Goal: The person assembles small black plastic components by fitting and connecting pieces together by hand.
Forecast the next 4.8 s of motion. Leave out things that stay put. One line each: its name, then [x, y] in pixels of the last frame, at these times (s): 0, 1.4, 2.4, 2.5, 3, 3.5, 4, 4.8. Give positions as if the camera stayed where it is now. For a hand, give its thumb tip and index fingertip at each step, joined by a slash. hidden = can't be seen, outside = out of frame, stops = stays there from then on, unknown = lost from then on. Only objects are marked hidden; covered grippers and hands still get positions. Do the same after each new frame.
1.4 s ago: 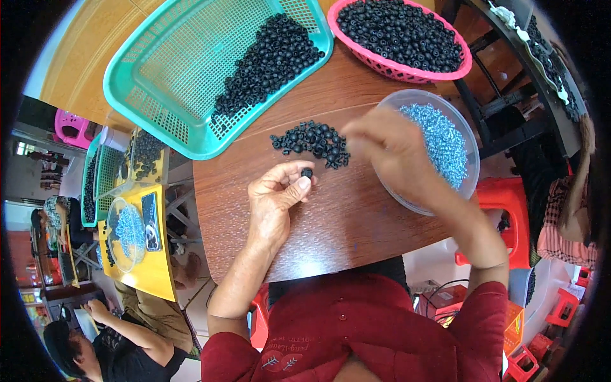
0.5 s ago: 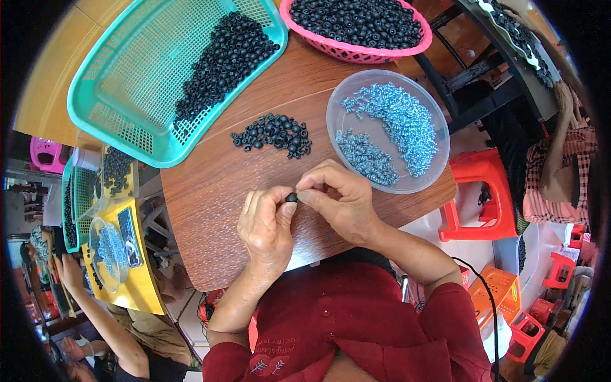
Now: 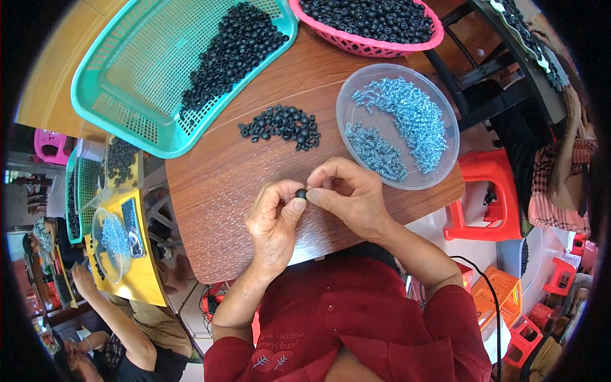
black round plastic shell: [301, 194] [310, 203] [307, 205] [306, 207] [305, 215] [305, 218] [296, 198] [304, 192]
left hand: [304, 201]/[297, 191] [308, 207]/[311, 196] [304, 209]/[308, 199] [303, 211]/[307, 203] [305, 221]/[307, 211] [303, 222]/[310, 213] [286, 198]/[296, 197] [295, 194]/[304, 193]
right hand: [310, 198]/[312, 187] [318, 209]/[323, 192] [314, 215]/[318, 200] [316, 218]/[318, 204] [318, 217]/[315, 213] [313, 229]/[317, 219] [300, 227]/[299, 221] [355, 124]/[352, 124]

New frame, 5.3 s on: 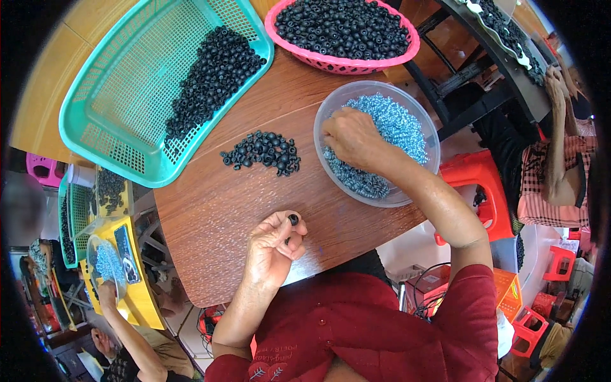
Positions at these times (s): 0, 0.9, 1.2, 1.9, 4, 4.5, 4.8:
black round plastic shell: [293, 220] [289, 219] [289, 220] [293, 221] [270, 214] [273, 213] [276, 216]
left hand: [283, 221]/[293, 219] [280, 221]/[288, 219] [280, 221]/[289, 219] [283, 223]/[293, 221] [262, 219]/[273, 213] stops
right hand: [332, 140]/[333, 139] [337, 122]/[339, 118] [338, 129]/[338, 126] [343, 131]/[341, 130] [290, 244]/[280, 236] [290, 238]/[288, 222] [292, 244]/[286, 232]

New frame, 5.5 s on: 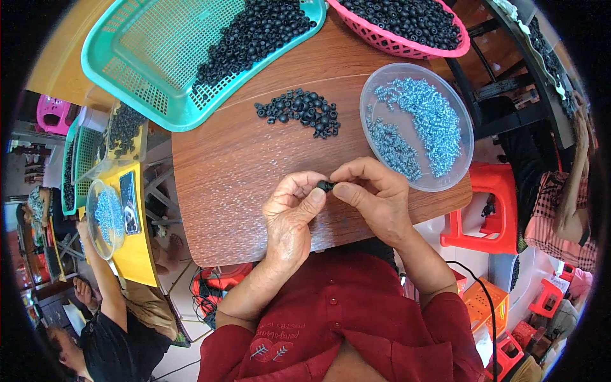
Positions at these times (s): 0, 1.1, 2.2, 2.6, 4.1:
left hand: [322, 192]/[319, 179] [321, 190]/[319, 179] [319, 190]/[318, 174] [316, 187]/[322, 175] [319, 189]/[329, 193]
right hand: [336, 191]/[334, 181] [330, 185]/[331, 183] [335, 189]/[334, 178] [336, 189]/[337, 180] [328, 205]/[338, 188]

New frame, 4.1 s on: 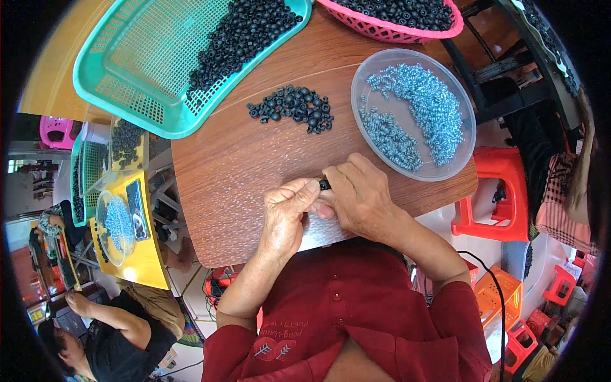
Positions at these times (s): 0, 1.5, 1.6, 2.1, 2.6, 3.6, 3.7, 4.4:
black round plastic shell: hidden hidden hidden [259, 130] [291, 158] [303, 174] [299, 173] [307, 167]
small black plastic ring: hidden hidden hidden hidden hidden [308, 176] [308, 176] [301, 195]
left hand: [314, 186]/[325, 189] [247, 134]/[258, 110] [247, 138]/[252, 114] [258, 139]/[256, 127] [284, 156]/[291, 150] [303, 178]/[295, 171] [299, 176]/[291, 168] [297, 166]/[311, 167]
right hand: [325, 201]/[332, 183] outside outside [387, 51]/[384, 39] [312, 164]/[311, 151] [315, 184]/[319, 172] [314, 184]/[320, 171] [368, 143]/[359, 130]

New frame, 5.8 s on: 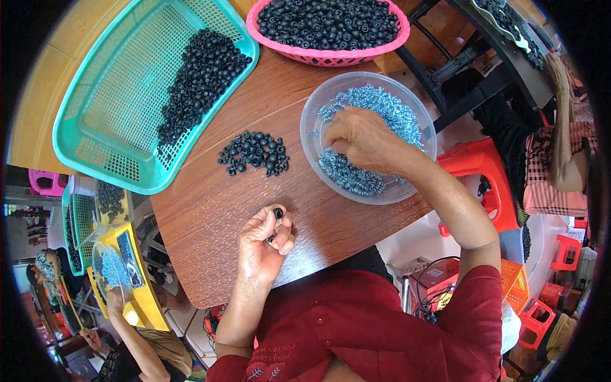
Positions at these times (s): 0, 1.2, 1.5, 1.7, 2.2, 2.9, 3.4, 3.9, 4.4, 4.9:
black round plastic shell: [278, 213] [280, 215] [295, 212] [296, 214] [290, 215] [286, 213] [286, 216] [280, 211] [258, 203] [263, 203]
small black plastic ring: [271, 239] [271, 240] hidden hidden hidden hidden hidden [278, 249] [262, 211] [267, 214]
small translucent blue insert: hidden [325, 149] [310, 200] [301, 213] [291, 216] [290, 221] [285, 216] [281, 210] [258, 203] [264, 203]
left hand: [266, 214]/[280, 211] [270, 215]/[282, 212] [285, 212]/[294, 206] [286, 215]/[294, 208] [280, 217]/[290, 211] [277, 216]/[284, 210] [280, 220]/[285, 211] [269, 212]/[284, 207] [246, 208]/[260, 200] [253, 208]/[266, 200]
right hand: [336, 148]/[332, 150] [334, 154]/[338, 156] [312, 195]/[315, 195] [305, 207]/[307, 206] [301, 215]/[302, 212] [298, 226]/[300, 220] [295, 222]/[297, 219] [296, 222]/[302, 213] [289, 232]/[281, 224] [269, 220]/[270, 211]

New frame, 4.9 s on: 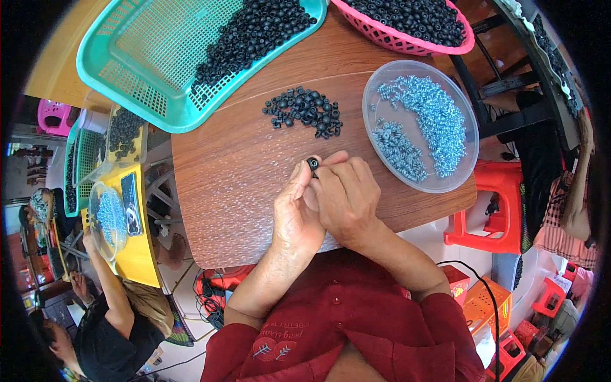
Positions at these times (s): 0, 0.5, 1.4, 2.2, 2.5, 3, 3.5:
black round plastic shell: [312, 163] [312, 176] [320, 181] [325, 186] [323, 186] [321, 183] [310, 178]
small black plastic ring: [315, 175] [331, 182] [328, 183] [335, 186] [331, 187] [328, 185] hidden
small translucent blue insert: [313, 163] [313, 176] hidden hidden hidden hidden hidden
left hand: [300, 166]/[316, 161] [301, 179]/[310, 169] [316, 187]/[317, 173] [319, 190]/[323, 179] [320, 191]/[320, 179] [314, 186]/[319, 177] [306, 182]/[308, 174]
right hand: [315, 182]/[322, 172] [331, 192]/[331, 177] [332, 192]/[333, 181] [337, 194]/[336, 182] [338, 194]/[339, 183] [337, 191]/[333, 178] [333, 199]/[333, 182]

